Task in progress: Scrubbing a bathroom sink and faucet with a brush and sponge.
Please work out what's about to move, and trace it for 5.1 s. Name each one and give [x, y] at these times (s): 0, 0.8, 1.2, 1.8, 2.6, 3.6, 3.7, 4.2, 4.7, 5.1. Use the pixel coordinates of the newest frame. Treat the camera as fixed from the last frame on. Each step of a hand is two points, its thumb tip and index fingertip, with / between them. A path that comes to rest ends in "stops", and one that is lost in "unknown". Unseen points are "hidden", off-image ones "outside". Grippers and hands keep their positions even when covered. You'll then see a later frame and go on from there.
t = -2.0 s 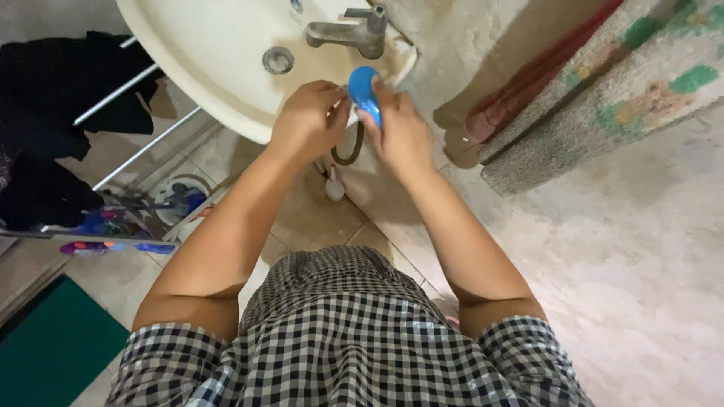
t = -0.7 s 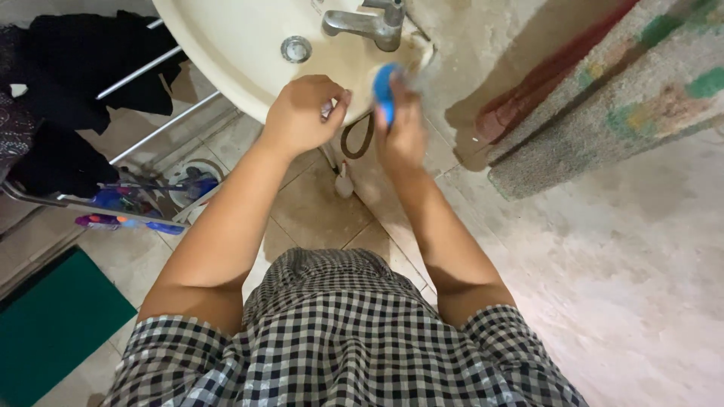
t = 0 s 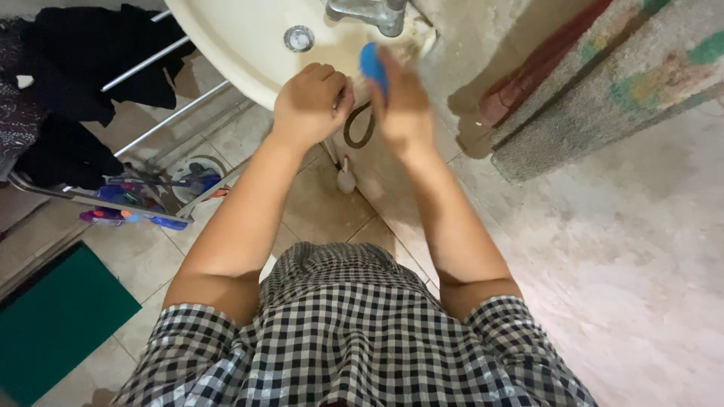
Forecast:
blue scrub brush: [374, 71] [395, 48] [399, 52] [379, 70] [423, 37] [387, 65] [362, 81] [389, 73] [401, 54] [424, 40]
right hand: [374, 80]/[388, 44] [384, 62]/[399, 31] [383, 69]/[405, 38] [369, 85]/[390, 49] [413, 48]/[440, 19] [379, 79]/[403, 46] [365, 92]/[382, 55] [378, 85]/[403, 50] [388, 70]/[413, 36] [407, 54]/[430, 24]

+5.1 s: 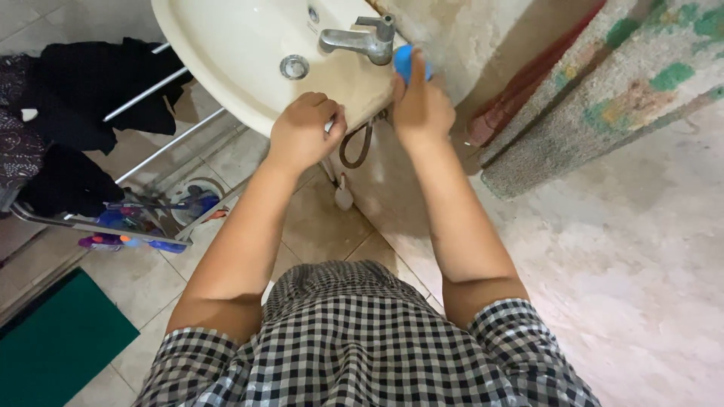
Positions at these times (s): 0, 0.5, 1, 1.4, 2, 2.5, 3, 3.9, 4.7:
blue scrub brush: [409, 66] [394, 77] [378, 85] [359, 89] [369, 83] [348, 109] [384, 73] [399, 62] [408, 55]
left hand: [340, 111]/[335, 118] [342, 112]/[333, 121] [339, 111]/[331, 119] [337, 113]/[330, 117] [333, 114]/[326, 119] [327, 117]/[320, 120] [324, 117]/[318, 120] [341, 112]/[336, 110] [345, 115]/[339, 113]
right hand: [395, 79]/[415, 52] [391, 82]/[409, 51] [370, 95]/[382, 65] [359, 100]/[369, 66] [360, 95]/[370, 68] [346, 113]/[348, 85] [369, 87]/[380, 57] [387, 71]/[409, 56] [400, 60]/[417, 42]

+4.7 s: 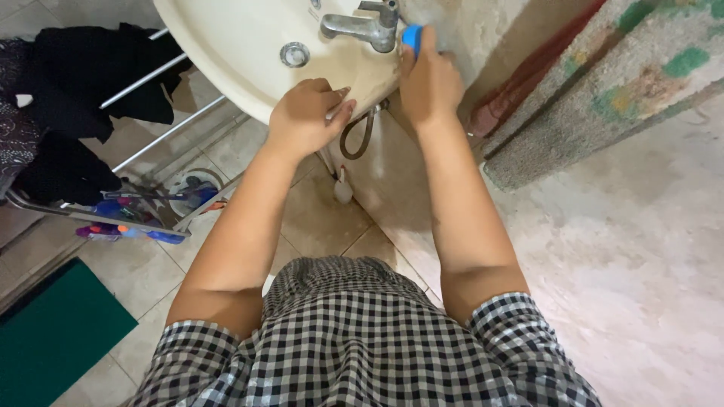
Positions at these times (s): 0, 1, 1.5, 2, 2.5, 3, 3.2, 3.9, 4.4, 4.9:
blue scrub brush: [414, 44] [402, 67] [365, 89] [359, 91] [378, 81] [405, 61] [358, 93] [371, 84] [357, 94] [391, 70]
left hand: [350, 104]/[344, 102] [343, 104]/[336, 113] [344, 106]/[337, 111] [341, 106]/[335, 113] [341, 102]/[333, 113] [341, 101]/[332, 114] [341, 108]/[332, 117] [342, 106]/[335, 114] [341, 110]/[333, 116] [342, 105]/[339, 111]
right hand: [406, 49]/[424, 31] [390, 78]/[410, 48] [357, 103]/[366, 67] [349, 107]/[351, 73] [370, 91]/[377, 61] [393, 71]/[406, 39] [349, 106]/[353, 76] [362, 93]/[370, 66] [347, 106]/[350, 73] [380, 79]/[390, 51]

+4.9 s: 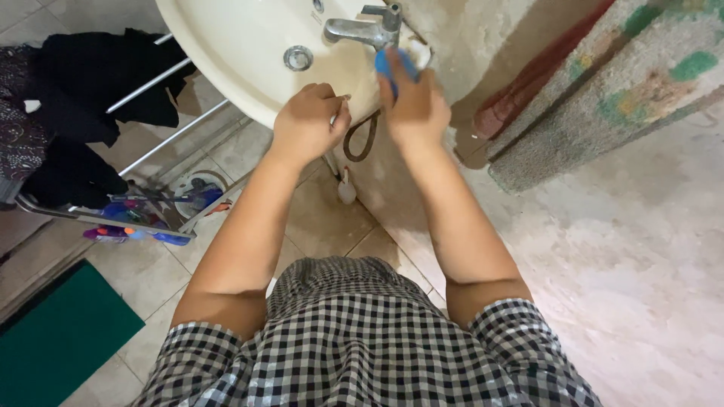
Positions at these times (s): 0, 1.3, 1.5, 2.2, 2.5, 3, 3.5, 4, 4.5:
blue scrub brush: [394, 69] [371, 90] [390, 71] [391, 77] [417, 41] [418, 54] [395, 77] [398, 67] [404, 50]
left hand: [345, 104]/[342, 111] [347, 106]/[339, 114] [346, 104]/[339, 115] [343, 104]/[342, 108] [345, 105]/[337, 116] [346, 108]/[341, 111] [350, 106]/[360, 88] [351, 107]/[362, 88] [357, 92]/[365, 65]
right hand: [383, 78]/[393, 49] [361, 102]/[365, 68] [380, 79]/[395, 48] [382, 87]/[399, 65] [402, 50]/[423, 26] [408, 64]/[429, 46] [384, 90]/[403, 61] [388, 78]/[408, 53] [394, 59]/[417, 36]

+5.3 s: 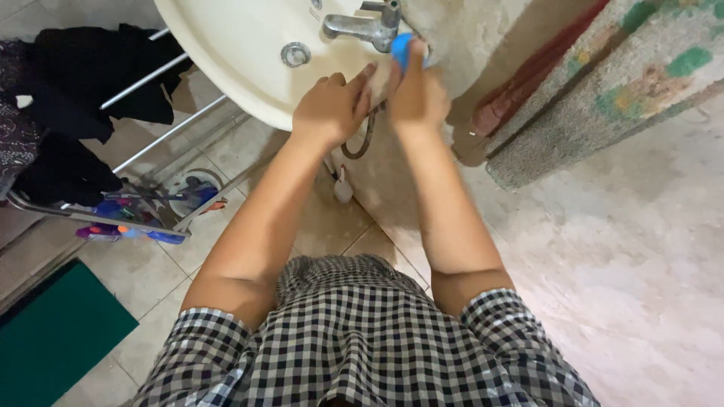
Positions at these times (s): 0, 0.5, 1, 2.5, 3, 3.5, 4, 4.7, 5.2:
blue scrub brush: [405, 52] [416, 46] [410, 51] [399, 62] [408, 54] [403, 60] [379, 80] [402, 62] [379, 82]
left hand: [367, 92]/[371, 64] [369, 91]/[373, 63] [368, 93]/[374, 64] [366, 96]/[369, 66] [367, 95]/[371, 67] [367, 94]/[372, 64] [364, 97]/[363, 82] [365, 96]/[370, 66] [361, 100]/[363, 82]
right hand: [394, 63]/[413, 41] [409, 52]/[428, 42] [401, 63]/[423, 39] [392, 68]/[411, 48] [399, 62]/[423, 45] [391, 69]/[418, 44] [367, 91]/[397, 59] [391, 73]/[419, 46] [369, 94]/[397, 62]

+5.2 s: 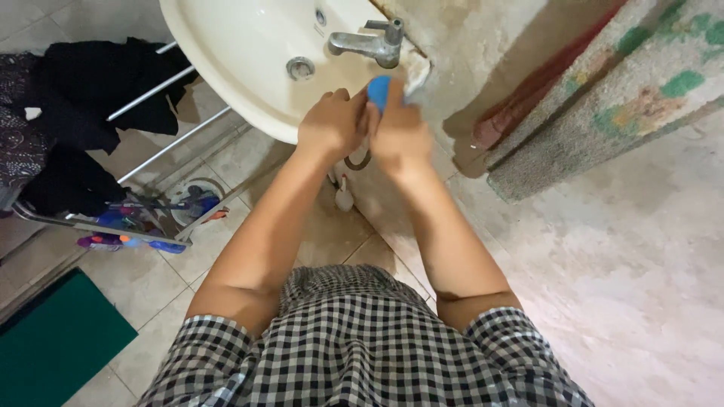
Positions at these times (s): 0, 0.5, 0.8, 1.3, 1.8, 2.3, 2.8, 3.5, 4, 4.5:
blue scrub brush: [382, 94] [384, 93] [401, 81] [390, 95] [404, 81] [417, 70] [404, 86] [405, 83] [387, 102] [409, 72]
left hand: [364, 111]/[366, 93] [367, 111]/[371, 81] [368, 108]/[374, 78] [365, 106]/[362, 83] [361, 104]/[361, 84] [362, 106]/[363, 87] [363, 106]/[363, 87] [364, 106]/[364, 88] [363, 109]/[360, 90] [365, 106]/[363, 95]
right hand: [372, 105]/[400, 74] [376, 103]/[401, 73] [394, 89]/[421, 64] [382, 103]/[408, 73] [397, 83]/[416, 76] [409, 73]/[433, 61] [397, 93]/[424, 71] [398, 89]/[420, 72] [378, 109]/[401, 85] [400, 78]/[426, 57]

